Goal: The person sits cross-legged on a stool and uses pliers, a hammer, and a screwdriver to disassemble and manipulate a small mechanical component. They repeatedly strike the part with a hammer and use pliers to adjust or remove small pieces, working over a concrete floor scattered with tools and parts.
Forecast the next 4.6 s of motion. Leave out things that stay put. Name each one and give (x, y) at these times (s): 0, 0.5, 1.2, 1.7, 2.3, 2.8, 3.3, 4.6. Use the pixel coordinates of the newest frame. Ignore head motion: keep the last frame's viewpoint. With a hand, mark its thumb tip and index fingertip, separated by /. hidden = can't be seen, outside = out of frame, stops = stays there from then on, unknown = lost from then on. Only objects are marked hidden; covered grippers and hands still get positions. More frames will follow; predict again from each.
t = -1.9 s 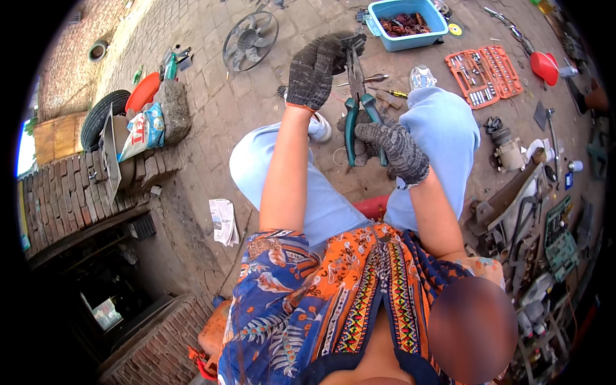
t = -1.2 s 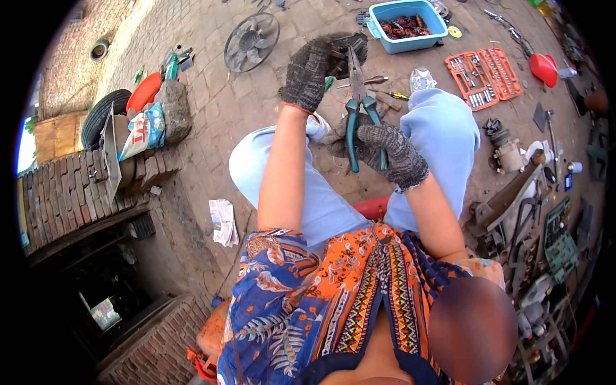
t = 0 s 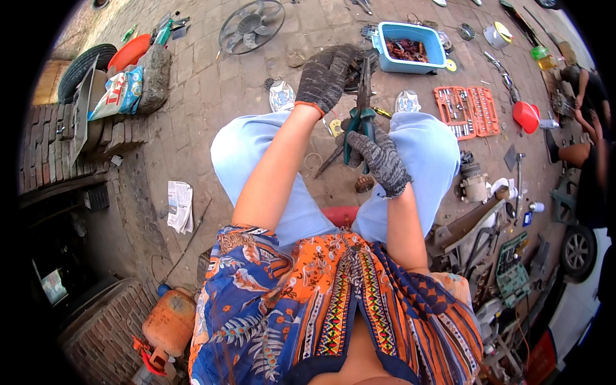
green-handled long-nose pliers: (363, 109) (366, 110) (368, 109) (377, 114) (376, 108) (375, 113) (371, 117) (358, 156)
black plastic motor brush plate with metal strips: (357, 67) (362, 68) (363, 71) (365, 79) (370, 70) (364, 72) (367, 79) (300, 39)
left hand: (344, 63)/(352, 49) (358, 61)/(362, 55) (358, 63)/(354, 49) (365, 70)/(359, 62) (369, 72)/(366, 57) (369, 81)/(364, 62) (359, 74)/(359, 57) (273, 17)/(288, 10)
right hand: (349, 134)/(347, 125) (351, 135)/(358, 130) (352, 138)/(364, 121) (360, 143)/(370, 126) (357, 138)/(361, 120) (362, 133)/(373, 121) (359, 148)/(356, 132) (353, 135)/(356, 140)

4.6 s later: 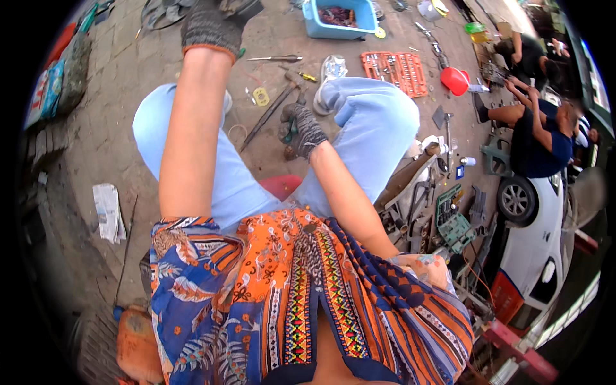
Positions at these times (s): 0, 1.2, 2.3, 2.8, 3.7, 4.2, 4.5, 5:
green-handled long-nose pliers: (291, 131) hidden (263, 108) stops
black plastic motor brush plate with metal strips: (239, 8) (300, 21) (304, 50) (332, 21) (319, 47) (302, 44) (293, 43) (294, 70)
left hand: outside outside (299, 7)/(293, 26) (296, 17)/(306, 14) (321, 76)/(331, 65) (299, 82)/(299, 65) (299, 89)/(289, 73) (306, 119)/(303, 101)
right hand: (285, 109)/(289, 114) (315, 26)/(310, 13) (316, 58)/(318, 36) (371, 20)/(354, 10) (343, 29)/(320, 24) (328, 22)/(308, 22) (294, 45)/(276, 37) (307, 82)/(292, 73)

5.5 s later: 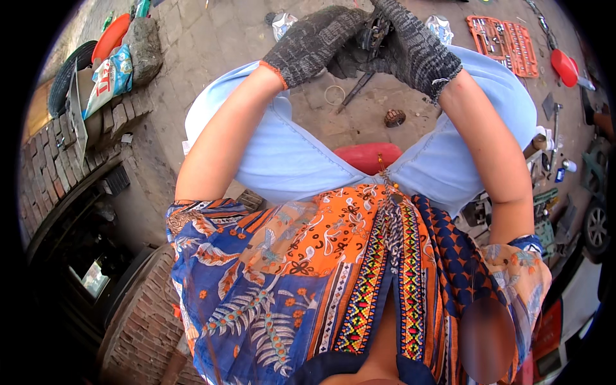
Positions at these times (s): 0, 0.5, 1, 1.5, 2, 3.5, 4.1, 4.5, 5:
black plastic motor brush plate with metal strips: (373, 35) (364, 10) (381, 20) (358, 20) outside outside outside outside outside
left hand: (362, 28)/(370, 25) (355, 18)/(366, 38) (367, 31)/(386, 6) (333, 7)/outside outside (417, 32)/outside (411, 34)/(416, 21) (418, 30)/(421, 5) outside
right hand: outside/(351, 14) outside outside outside outside outside (417, 6)/outside outside outside

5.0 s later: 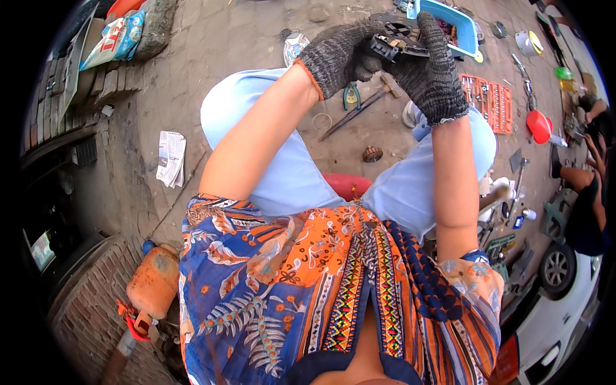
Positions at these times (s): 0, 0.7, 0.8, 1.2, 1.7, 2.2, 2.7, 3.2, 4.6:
black plastic motor brush plate with metal strips: (397, 38) (380, 5) (382, 6) (369, 13) (377, 17) (379, 10) (374, 2) (378, 8) outside
left hand: (376, 25)/(387, 42) (372, 10)/(374, 14) (374, 7)/(375, 6) outside outside outside outside outside outside
right hand: (428, 21)/(399, 17) (406, 27)/(392, 36) (397, 32)/(386, 31) (398, 46)/(380, 41) (393, 57)/(381, 50) (396, 42)/(372, 33) (589, 134)/(586, 120) (414, 26)/(384, 33) (390, 39)/(382, 23)

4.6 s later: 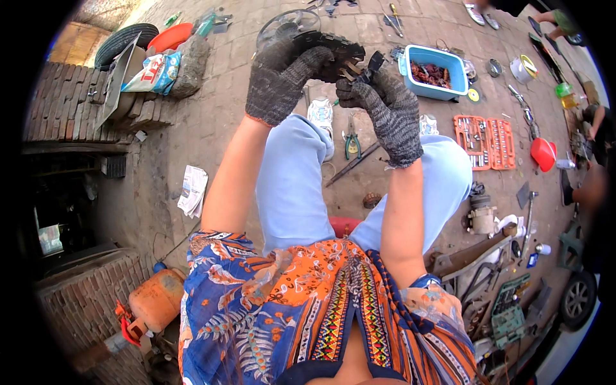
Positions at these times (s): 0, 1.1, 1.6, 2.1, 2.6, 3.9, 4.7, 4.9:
black plastic motor brush plate with metal strips: (335, 56) (335, 116) (352, 104) (360, 100) stops
rusty hammer with dark handle: (360, 158) (360, 158) (377, 198) (382, 194) (387, 123) (406, 113) (369, 117) (390, 95)
left hand: (321, 57)/(327, 46) (335, 115)/(339, 107) (353, 106)/(352, 104) (362, 101)/(362, 101) (358, 103)/(360, 103) (359, 99)/(358, 101) (355, 103)/(353, 105) (356, 104)/(354, 106)
right hand: (356, 90)/(354, 78) (333, 129)/(346, 130) (368, 200)/(381, 210) (379, 191)/(374, 194) (389, 133)/(380, 143) (392, 128)/(387, 137) (370, 121)/(373, 135) (378, 114)/(379, 124)

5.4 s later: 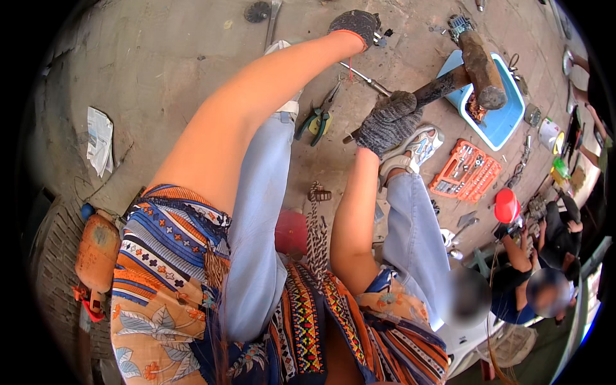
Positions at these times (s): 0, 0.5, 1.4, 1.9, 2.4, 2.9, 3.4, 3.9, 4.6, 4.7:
black plastic motor brush plate with metal strips: (377, 34) (374, 31) (386, 58) (406, 87) (404, 101) (390, 110) (383, 108) (394, 114) (392, 113) (396, 107)
rusty hammer with dark handle: (435, 90) (392, 111) (359, 162) stops
left hand: (365, 35)/(363, 32) (370, 35)/(359, 31) (377, 68)/(398, 44) (412, 112)/(423, 84) (417, 123)/(423, 92) (398, 124)/(418, 102) (389, 123)/(406, 96) (389, 124)/(412, 100) (384, 124)/(407, 100) (386, 125)/(406, 101)
right hand: (401, 90)/(389, 93) (387, 109)/(370, 119) (413, 102)/(430, 66) (437, 125)/(434, 108) (429, 136)/(427, 119) (410, 148)/(410, 128) (410, 132)/(411, 109) (402, 119)/(409, 99) (427, 131)/(420, 122) (422, 142)/(428, 129)

